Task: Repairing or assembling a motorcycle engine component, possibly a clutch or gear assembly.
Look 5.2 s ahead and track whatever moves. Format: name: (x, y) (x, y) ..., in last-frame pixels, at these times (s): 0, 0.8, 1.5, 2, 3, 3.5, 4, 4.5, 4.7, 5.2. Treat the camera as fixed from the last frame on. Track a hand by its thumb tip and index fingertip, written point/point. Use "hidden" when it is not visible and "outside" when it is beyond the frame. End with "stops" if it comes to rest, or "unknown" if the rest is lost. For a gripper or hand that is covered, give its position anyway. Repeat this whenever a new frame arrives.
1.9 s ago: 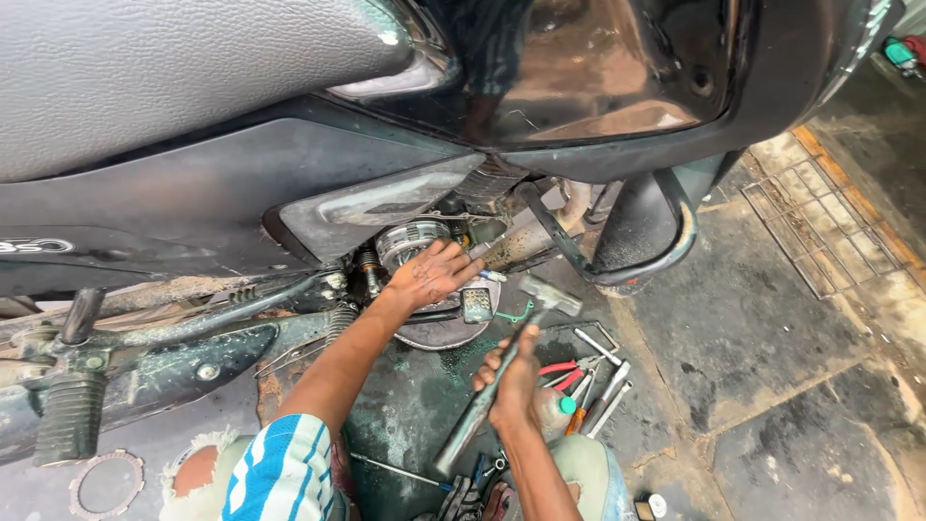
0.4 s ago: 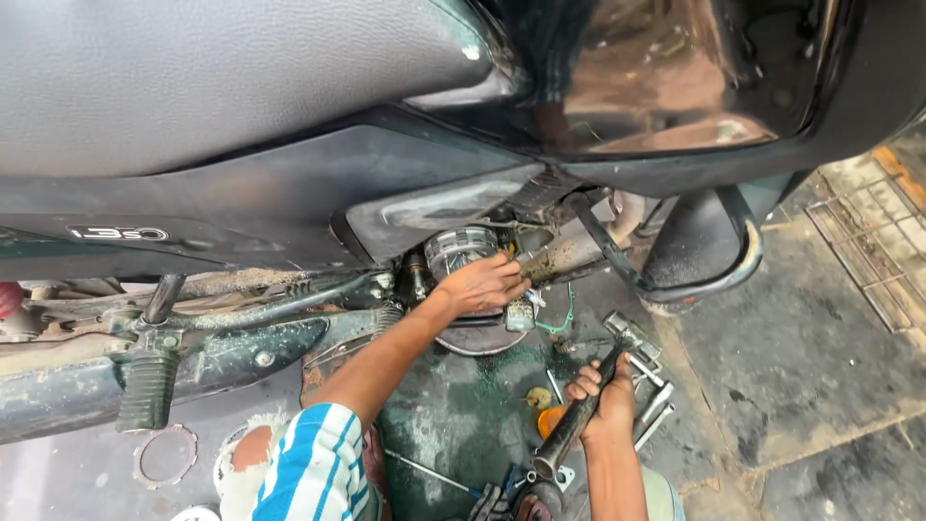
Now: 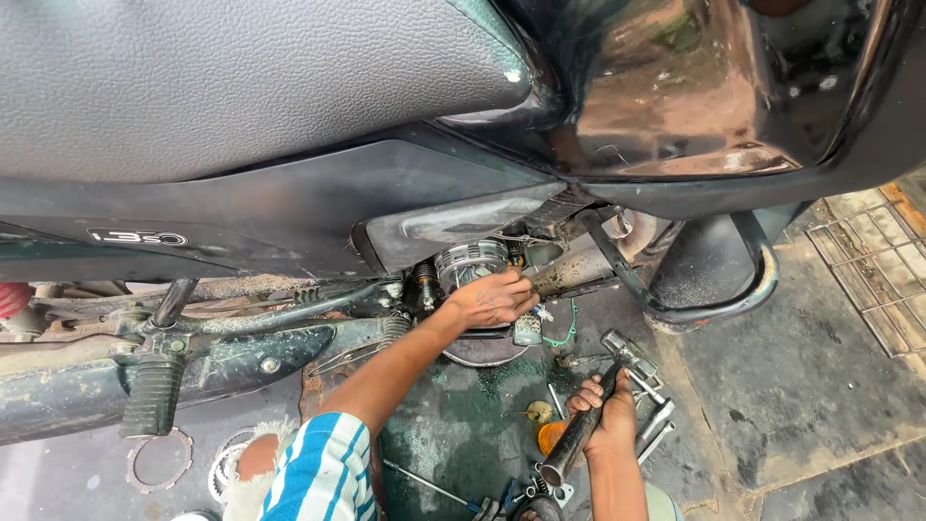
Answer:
metal-handled hammer: (593, 402) (555, 401) (554, 380) (712, 438) (542, 450) (560, 435) (562, 425) (558, 413) (557, 415) (550, 401)
blue chisel: (537, 307) (535, 296) (532, 291) (532, 290) (512, 368) (502, 292) (524, 301) (525, 300) (528, 298) (533, 299)
left hand: (513, 308)/(534, 293) (507, 296)/(532, 283) (508, 290)/(527, 274) (501, 283)/(527, 270) (496, 368)/(496, 360) (505, 305)/(526, 292) (498, 299)/(523, 283) stops
right hand: (626, 369)/(601, 380) (591, 361)/(556, 376) (586, 346)/(554, 362) (777, 463)/(709, 436) (528, 400)/(533, 421) (560, 383)/(558, 400) (567, 378)/(562, 393) (571, 366)/(562, 383) (567, 365)/(557, 383) (590, 365)/(554, 375)

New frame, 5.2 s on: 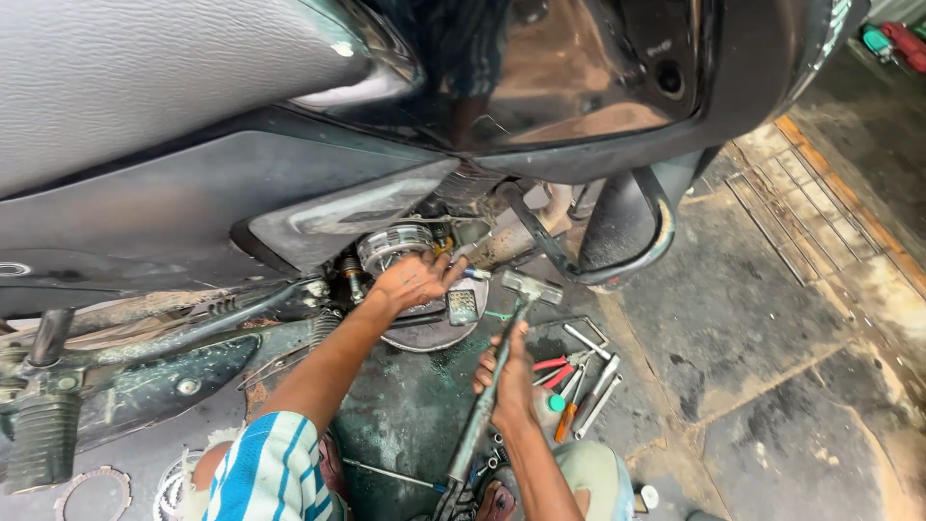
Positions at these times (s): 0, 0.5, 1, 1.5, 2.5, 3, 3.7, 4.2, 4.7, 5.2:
metal-handled hammer: (496, 369) (494, 358) (498, 354) (505, 394) (551, 362) (484, 379) (493, 364) (497, 361) (515, 392) (565, 375)
blue chisel: (470, 272) (471, 270) (471, 269) (473, 275) (458, 279) (461, 273) (462, 268) (462, 266) (463, 271) (453, 279)
left hand: (433, 273)/(462, 254) (435, 273)/(462, 251) (434, 272)/(460, 252) (435, 274)/(460, 254) (429, 280)/(453, 261) (429, 272)/(454, 255) (433, 271)/(453, 252) (444, 270)/(452, 248) (436, 273)/(453, 251) (430, 270)/(441, 258)
right hand: (529, 327)/(497, 343) (525, 316)/(496, 332) (531, 314)/(503, 331) (573, 335)/(536, 347) (577, 320)/(554, 336) (512, 326)/(485, 345) (523, 315)/(495, 334) (522, 313)/(494, 334) (548, 319)/(520, 339) (597, 335)/(573, 350)

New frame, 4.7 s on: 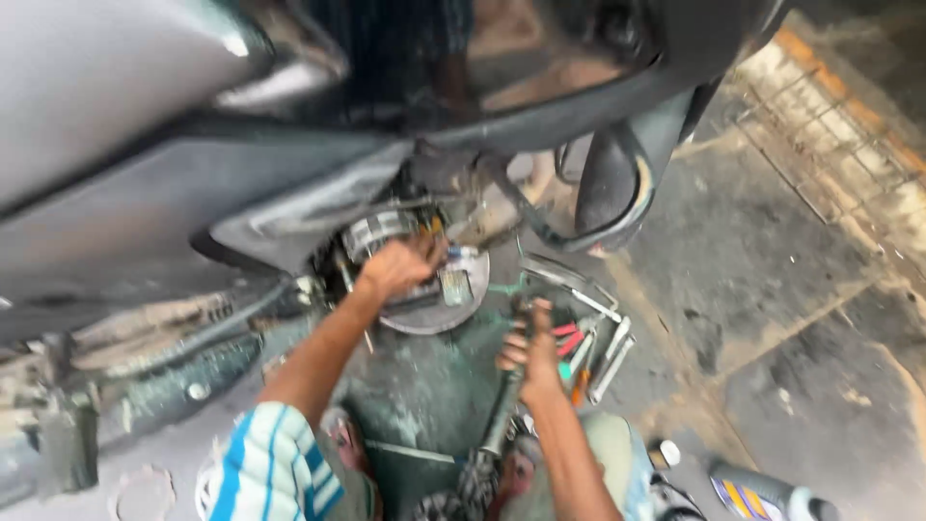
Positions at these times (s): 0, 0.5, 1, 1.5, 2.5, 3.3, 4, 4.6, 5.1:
metal-handled hammer: (515, 369) (565, 347) (524, 351) (488, 350) (504, 349) (442, 428) (470, 420) stops
blue chisel: (454, 252) (451, 258) (458, 260) (458, 256) (457, 238) (404, 374) (432, 378) (426, 370) (450, 344)
left hand: (426, 256)/(441, 232) (421, 253)/(431, 240) (425, 260)/(443, 241) (418, 258)/(443, 239) (421, 248)/(443, 224) (411, 391)/(402, 390) (438, 405)/(425, 396) (438, 397)/(421, 383) (449, 362)/(426, 344)
right hand: (543, 293)/(517, 315) (595, 305)/(571, 322) (549, 300)/(525, 319) (515, 298)/(490, 320) (525, 298)/(503, 324) (443, 427)/(452, 427) outside outside unknown

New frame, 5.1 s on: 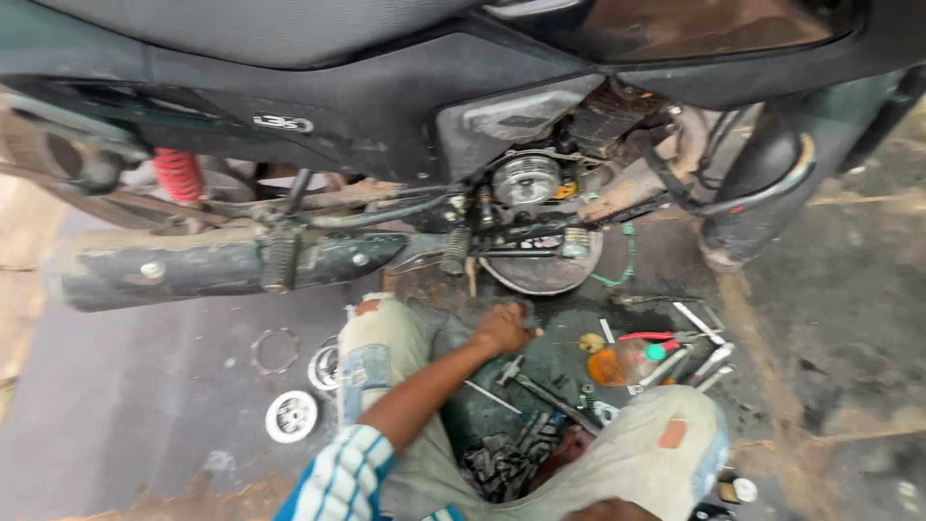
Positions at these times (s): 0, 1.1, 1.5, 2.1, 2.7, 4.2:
blue chisel: (530, 334) (472, 378) stops
left hand: (536, 329)/(519, 310) (506, 233)/(513, 226) (498, 213)/(500, 217) (498, 232)/(499, 233) (481, 205)/(485, 213) (493, 214)/(500, 218)

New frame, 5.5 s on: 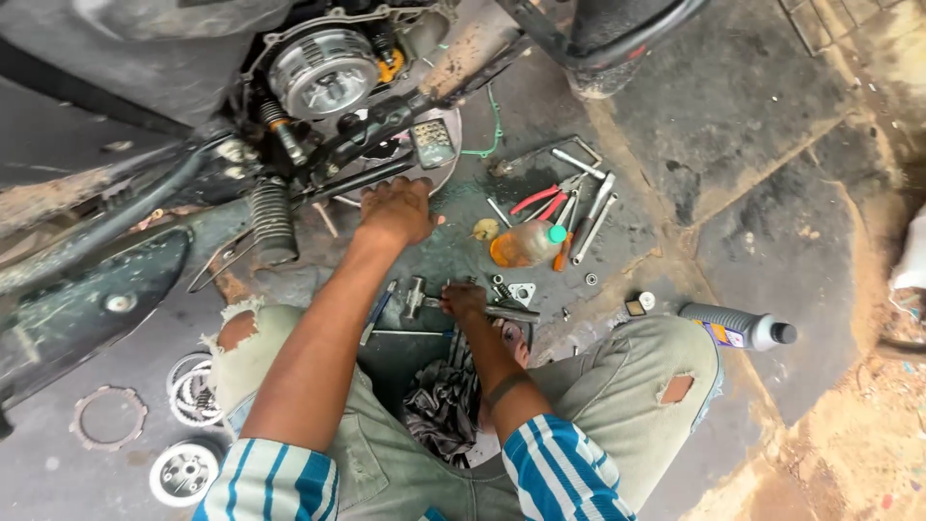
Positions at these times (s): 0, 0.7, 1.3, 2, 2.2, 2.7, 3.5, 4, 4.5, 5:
metal-handled hammer: (463, 305) (475, 312) (442, 320) stops
clutch coil spring: hidden (477, 264) (477, 264) (489, 261) (492, 261) (500, 259) (326, 139) hidden hidden hidden
left hand: (445, 215)/(426, 186) (495, 226)/(483, 199) (462, 255)/(454, 235) (471, 276)/(474, 270) (472, 278)/(473, 269) (454, 237)/(462, 242) (243, 126)/(278, 160) (296, 117)/(315, 125) (266, 55)/(276, 67) (312, 114)/(336, 114)
right hand: (445, 285)/(445, 284) (483, 323)/(486, 309) (490, 295)/(494, 296) (496, 279)/(495, 255) (498, 280)/(498, 260) (489, 257)/(498, 248) (348, 135)/(360, 110) (321, 101)/(338, 93) (331, 56)/(342, 58) (329, 132)/(321, 116)

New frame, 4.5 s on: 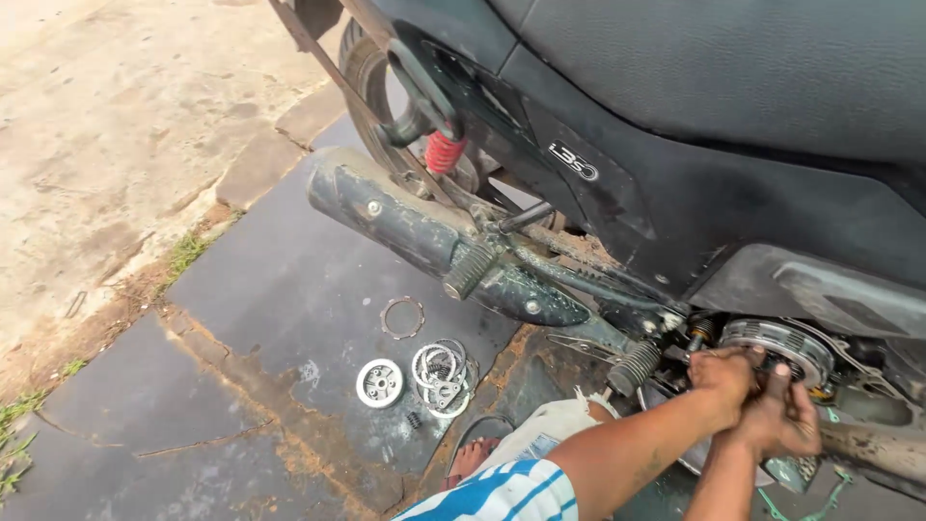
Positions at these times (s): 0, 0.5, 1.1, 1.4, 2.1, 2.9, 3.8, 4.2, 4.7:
clutch coil spring: hidden hidden (771, 395) (770, 383) (800, 389) stops
clutch coil spring: hidden hidden hidden hidden (762, 395) (791, 381) (859, 416) stops
left hand: (759, 343)/(751, 349) (728, 379)/(738, 393) (726, 370)/(715, 371) (728, 367)/(720, 372) (734, 372)/(713, 357) (730, 363)/(734, 370) (722, 390)/(723, 390) (767, 422)/(754, 416) (769, 449)/(753, 444)
right hand: (773, 369)/(777, 376) (737, 403)/(741, 390) (742, 391)/(763, 398) (739, 388)/(757, 396) (717, 394)/(743, 393) (732, 377)/(754, 377) outside outside outside

